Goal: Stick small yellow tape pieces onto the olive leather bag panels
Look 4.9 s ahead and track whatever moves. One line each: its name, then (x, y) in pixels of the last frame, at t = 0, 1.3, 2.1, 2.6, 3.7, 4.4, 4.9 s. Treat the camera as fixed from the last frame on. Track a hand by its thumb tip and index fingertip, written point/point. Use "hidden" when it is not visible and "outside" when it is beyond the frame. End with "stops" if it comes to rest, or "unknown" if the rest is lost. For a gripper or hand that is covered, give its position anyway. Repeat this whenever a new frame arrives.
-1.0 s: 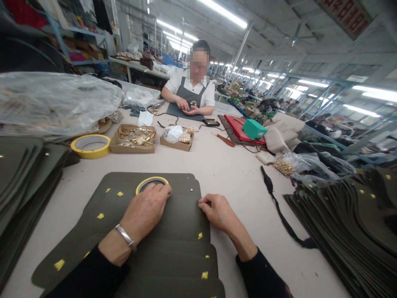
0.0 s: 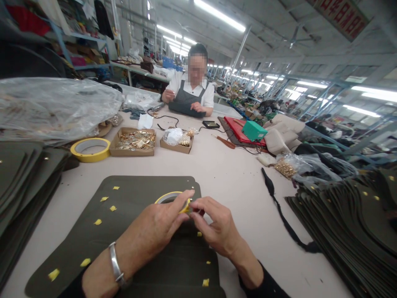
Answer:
thin yellow tape roll: (172, 204) (162, 204) (159, 208) (163, 209) (171, 213) (165, 212) (163, 206)
bunch of olive leather panels: (136, 240) (136, 240) (130, 250) (132, 245) stops
small yellow tape piece: hidden (192, 200) hidden hidden hidden hidden (187, 242)
left hand: (182, 215)/(193, 194) (173, 217)/(176, 222) (175, 221)/(175, 226) (177, 222)/(179, 227) (182, 224)/(189, 206) (180, 219)/(183, 225) (176, 221)/(181, 225)
right hand: (196, 214)/(189, 212) (196, 200)/(193, 201) (196, 222)/(193, 223) (198, 225)/(193, 229) (192, 221)/(186, 223) (192, 220)/(185, 226) (196, 200)/(195, 203)

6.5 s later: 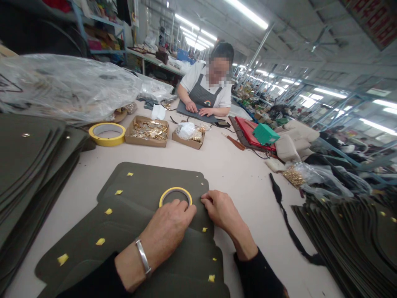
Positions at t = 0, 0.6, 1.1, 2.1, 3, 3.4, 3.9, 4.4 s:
thin yellow tape roll: (176, 199) (177, 197) (178, 196) (177, 194) (173, 191) (174, 192) (173, 192) (180, 195)
bunch of olive leather panels: (143, 232) (150, 227) stops
small yellow tape piece: hidden hidden hidden (202, 196) (207, 202) (207, 201) (206, 201) (205, 211)
left hand: (184, 216)/(189, 221) (186, 214)/(191, 217) (189, 208)/(196, 198) (190, 210)/(192, 214) (184, 206)/(187, 208) (184, 208)/(188, 210) (184, 209)/(188, 211) (187, 211)/(189, 215)
right hand: (205, 200)/(201, 203) (208, 198)/(206, 195) (206, 196)/(202, 196) (203, 198)/(202, 201) (210, 201)/(208, 205) (209, 205)/(206, 209) (211, 200)/(208, 196) (207, 201)/(205, 207)

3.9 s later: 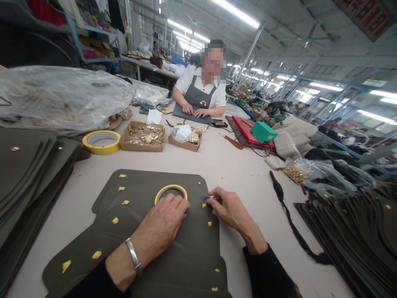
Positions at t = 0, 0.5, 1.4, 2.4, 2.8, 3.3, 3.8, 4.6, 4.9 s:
thin yellow tape roll: (171, 197) (177, 199) (168, 226) (166, 214) (165, 216) (172, 206) (169, 203) (178, 207) (169, 206)
small yellow tape piece: (204, 204) (202, 215) (199, 238) stops
left hand: (182, 213)/(186, 215) (185, 215)/(187, 220) (180, 250)/(188, 243) (177, 231)/(185, 232) (183, 228)/(187, 232) (184, 213)/(192, 193) (184, 213)/(188, 212) (190, 221)/(192, 227) (179, 220)/(184, 225)
right hand: (210, 202)/(207, 198) (206, 204)/(205, 210) (210, 201)/(204, 198) (208, 211)/(195, 210) (206, 221)/(193, 221) (199, 211)/(189, 208) (198, 212)/(192, 217) (204, 198)/(205, 203) (203, 207)/(205, 211)

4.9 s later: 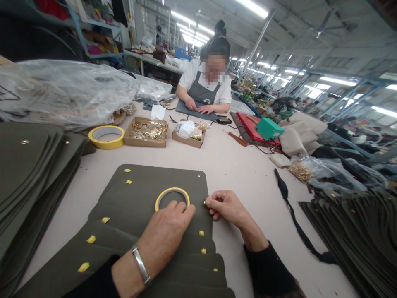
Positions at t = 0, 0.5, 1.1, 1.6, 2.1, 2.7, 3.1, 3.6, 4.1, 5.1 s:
thin yellow tape roll: (172, 201) (171, 201) (171, 205) (174, 200) (174, 197) (172, 199) (173, 199) (171, 200) (173, 194) (171, 190)
small yellow tape piece: (205, 203) hidden hidden (201, 216) stops
left hand: (182, 215)/(187, 219) (179, 216)/(187, 220) (188, 217)/(189, 224) (189, 208)/(197, 195) (187, 209)/(194, 205) (183, 211)/(186, 217) (179, 214)/(186, 219) (180, 213)/(185, 218) (185, 204)/(191, 203) (186, 203)/(187, 187)
right hand: (206, 203)/(208, 207) (207, 201)/(206, 194) (208, 202)/(204, 209) (204, 202)/(197, 199) (200, 207)/(193, 211) (204, 193)/(203, 197) (203, 196)/(199, 201) (202, 198)/(198, 200) (203, 204)/(200, 207) (202, 197)/(194, 191)

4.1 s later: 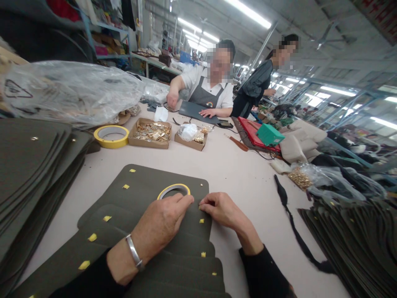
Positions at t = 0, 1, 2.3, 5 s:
bunch of olive leather panels: (146, 233) (146, 233) (146, 233) (123, 296)
left hand: (186, 206)/(192, 205) (188, 205)/(189, 189) (180, 213)/(186, 217) unknown
right hand: (204, 206)/(200, 209) (203, 199)/(196, 194) (205, 190)/(205, 195) (147, 199)/(159, 193)

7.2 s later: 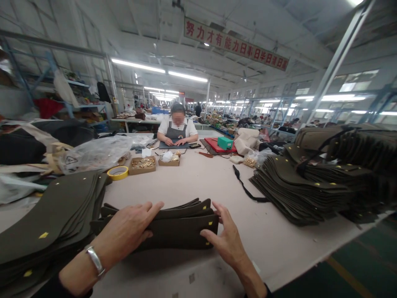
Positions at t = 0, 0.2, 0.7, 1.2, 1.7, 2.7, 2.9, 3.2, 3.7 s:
left hand: (146, 230)/(162, 208) (145, 230)/(163, 207) (146, 230)/(164, 208) (121, 244)/(117, 218) (117, 249)/(110, 222) (122, 260)/(133, 210) (121, 259)/(134, 211) (119, 253)/(129, 213) (131, 253)/(147, 207)
right hand: (208, 230)/(213, 204) (208, 230)/(213, 207) (183, 241)/(182, 207) (156, 231)/(162, 209) (158, 217)/(156, 214) (155, 225)/(155, 225) (155, 226)/(154, 226) (154, 227)/(154, 228) (153, 222)/(150, 225)

